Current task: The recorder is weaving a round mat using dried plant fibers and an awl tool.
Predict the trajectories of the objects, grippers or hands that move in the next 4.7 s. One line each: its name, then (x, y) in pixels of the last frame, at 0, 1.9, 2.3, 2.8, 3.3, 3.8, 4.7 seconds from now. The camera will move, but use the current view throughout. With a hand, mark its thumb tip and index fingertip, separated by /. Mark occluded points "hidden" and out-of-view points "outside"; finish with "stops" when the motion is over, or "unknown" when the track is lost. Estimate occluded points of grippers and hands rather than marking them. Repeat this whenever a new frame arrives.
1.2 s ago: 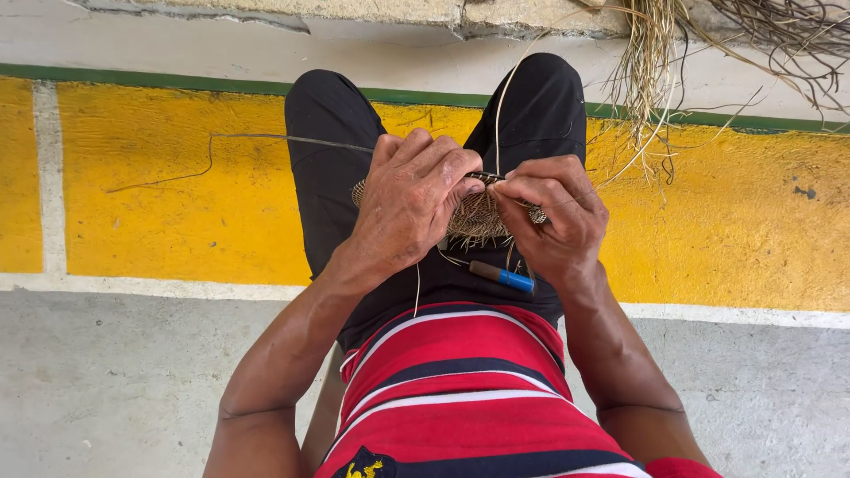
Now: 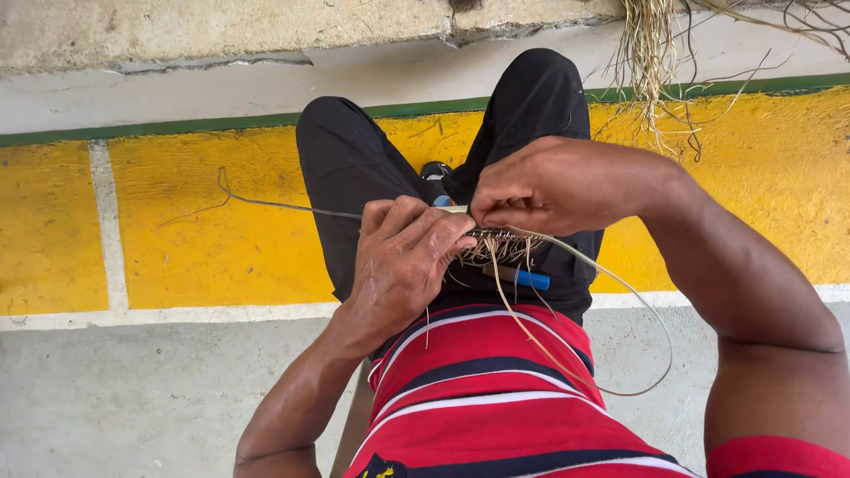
round woven fiber mat: (478, 244) (477, 216) (469, 221) (466, 215) (466, 216) (460, 220) (461, 227)
pale plant fiber strand: (657, 319) hidden (467, 78) (472, 132) (481, 100) (481, 105) (502, 121)
left hand: (473, 247)/(471, 223) (462, 171)/(468, 154) (475, 169)/(471, 153) (464, 156)/(474, 154) (460, 175)/(472, 148) (455, 183)/(469, 152) (449, 199)/(469, 167)

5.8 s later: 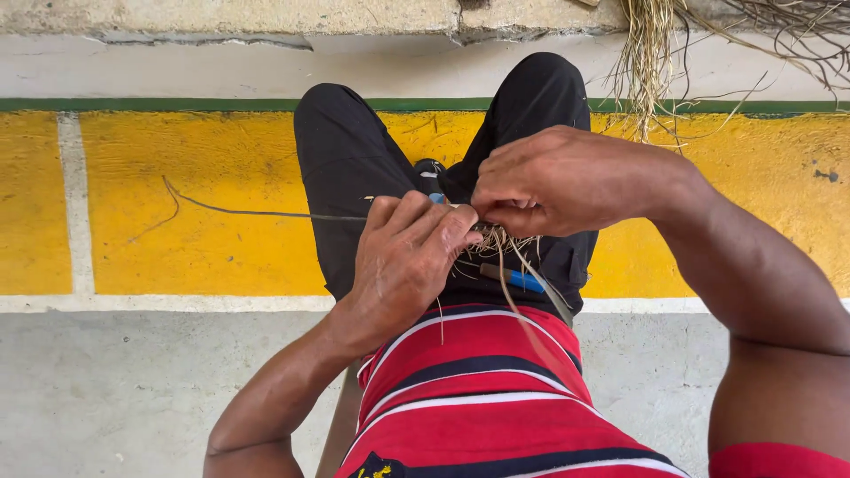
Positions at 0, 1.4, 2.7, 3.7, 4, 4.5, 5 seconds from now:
round woven fiber mat: (478, 236) (486, 208) (458, 207) (462, 212) (460, 215) (473, 218) (485, 235)
pale plant fiber strand: (531, 332) (488, 81) (446, 90) (500, 7) (486, 60) (495, 113) (599, 104)
left hand: (479, 241)/(474, 215) (475, 187)/(477, 169) (460, 130)/(458, 126) (463, 176)/(453, 154) (465, 180)/(459, 162) (467, 205)/(463, 177) (486, 226)/(485, 201)
right hand: (499, 225)/(486, 211) (485, 124)/(479, 149) (483, 165)/(475, 163) (486, 170)/(497, 165) (478, 178)/(486, 171) (499, 199)/(509, 174) (525, 187)/(512, 186)

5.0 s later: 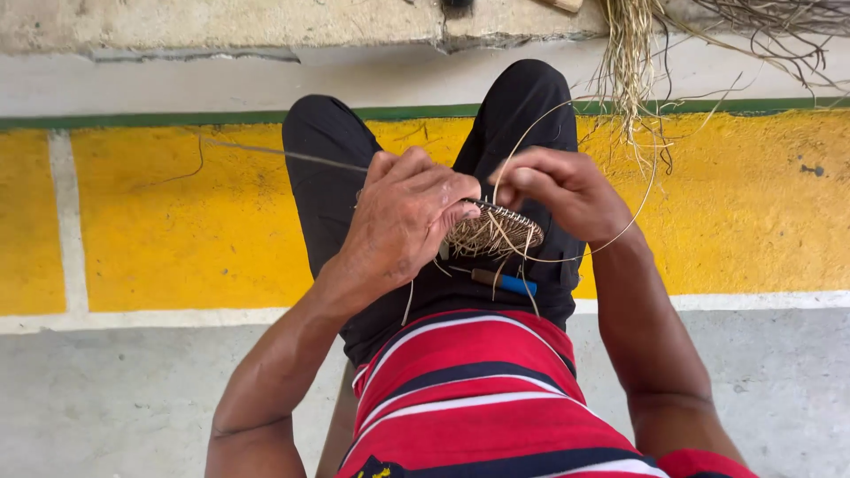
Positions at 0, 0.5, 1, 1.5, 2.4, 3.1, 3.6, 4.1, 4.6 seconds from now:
round woven fiber mat: (478, 230) (475, 235) (480, 234) (476, 223) (473, 212) (471, 213) (464, 222) (475, 242) (478, 231)
pale plant fiber strand: (584, 101) (507, 285) (601, 252) (472, 100) (502, 103) (520, 63) (562, 120) (640, 258) (464, 129)
left hand: (478, 221)/(477, 196) (480, 225)/(475, 204) (472, 222)/(474, 204) (467, 206)/(469, 190) (465, 178)/(472, 163) (458, 177)/(472, 150) (455, 189)/(468, 159) (464, 232)/(462, 209) (464, 216)/(468, 195)
right hand: (516, 183)/(503, 184) (494, 200)/(493, 196) (481, 195)/(485, 205) (476, 134)/(465, 164) outside (511, 172)/(522, 163) (488, 189)/(491, 176) (485, 220)/(471, 210) (489, 147)/(471, 147)

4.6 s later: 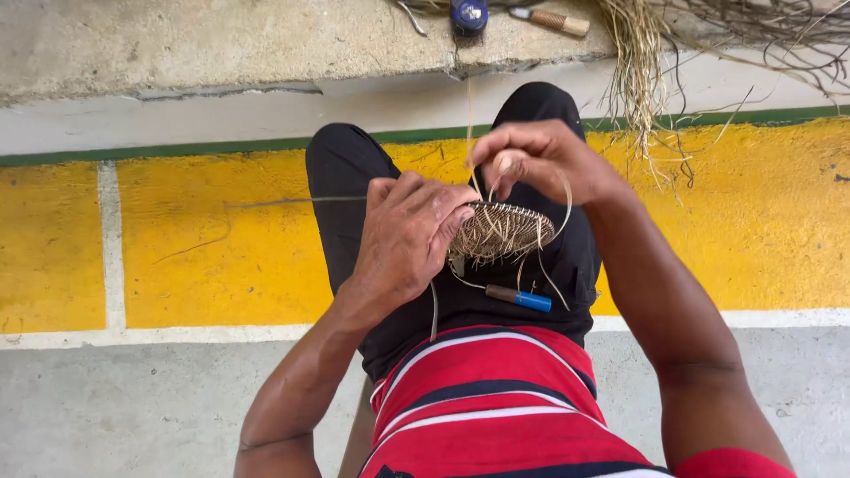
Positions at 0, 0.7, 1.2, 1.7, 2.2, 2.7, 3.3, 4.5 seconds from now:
round woven fiber mat: (486, 230) (488, 219) (486, 217) (479, 207) (471, 209) (469, 218) (476, 222) (491, 225)
pale plant fiber strand: (471, 133) (453, 113) (458, 133) (491, 119) (548, 35) (557, 39) (545, 93) (475, 159)
left hand: (472, 216)/(476, 195) (476, 194)/(477, 177) (474, 195)/(477, 176) (461, 163)/(477, 149) (463, 161)/(476, 139) (467, 169)/(482, 141) (469, 194)/(467, 170) (480, 210)/(481, 190)
right hand: (496, 149)/(479, 150) (490, 129)/(475, 157) (462, 69)/(481, 100) outside (496, 171)/(502, 162) (483, 176)/(488, 168) (497, 194)/(508, 183) (469, 121)/(495, 145)

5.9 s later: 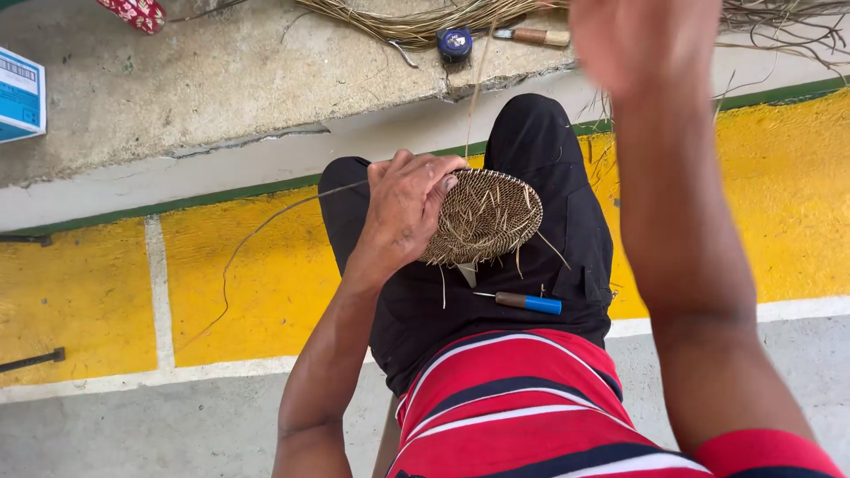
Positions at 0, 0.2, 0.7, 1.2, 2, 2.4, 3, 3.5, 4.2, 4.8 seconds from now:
round woven fiber mat: (475, 216) (472, 215) (466, 224) (465, 230) (491, 244) (487, 241) (484, 230) (471, 208) (461, 212) (469, 218)
pale plant fiber strand: (475, 93) (465, 109) (521, 70) (528, 115) (533, 198) (466, 184) (471, 167) (448, 102) (433, 132) (415, 133)
left hand: (451, 179)/(464, 160) (452, 181)/(465, 159) (452, 190)/(465, 161) (454, 205)/(469, 167) (463, 239)/(487, 201) (458, 234)/(479, 206) (466, 216)/(482, 193) (452, 167)/(458, 122) (425, 154)/(421, 160) (463, 172)/(463, 163)
right hand: outside (490, 161)/(505, 138) (475, 184)/(483, 177) (472, 211)/(478, 201) (488, 113)/(482, 123) (459, 160)/(485, 169) (460, 128)/(485, 151) (472, 70)/(476, 106) (511, 168)/(506, 155) (509, 176)/(505, 162)

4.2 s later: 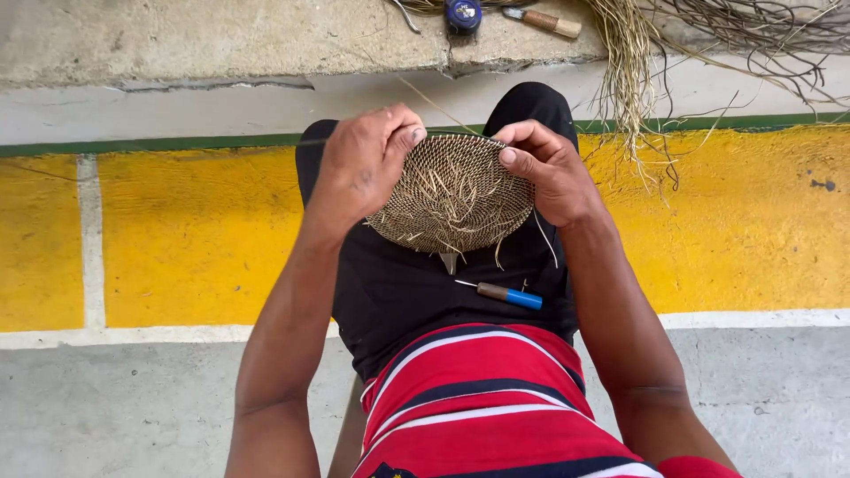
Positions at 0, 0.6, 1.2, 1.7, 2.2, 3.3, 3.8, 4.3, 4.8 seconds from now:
round woven fiber mat: (449, 194) (457, 201) (461, 207) (452, 204) (450, 209) (456, 222) (471, 235) (470, 227) (471, 221)
pale plant fiber strand: (432, 104) (413, 102) (463, 136) (529, 92) (520, 48) (521, 74) (557, 263) (478, 172) (473, 165)
left hand: (423, 126)/(416, 132) (461, 151)/(462, 142) (467, 160)/(466, 155) (450, 151)/(479, 131) (457, 157)/(462, 151) (464, 190)/(460, 179) (465, 222)/(464, 197) (464, 204)/(465, 192) (470, 195)/(471, 184)
right hand: (504, 156)/(501, 142) (503, 163)/(500, 148) (513, 141)/(495, 156) outside (489, 179)/(501, 170) (480, 200)/(489, 194) (486, 209)/(473, 205) (485, 142)/(480, 148) (470, 130)/(500, 151)

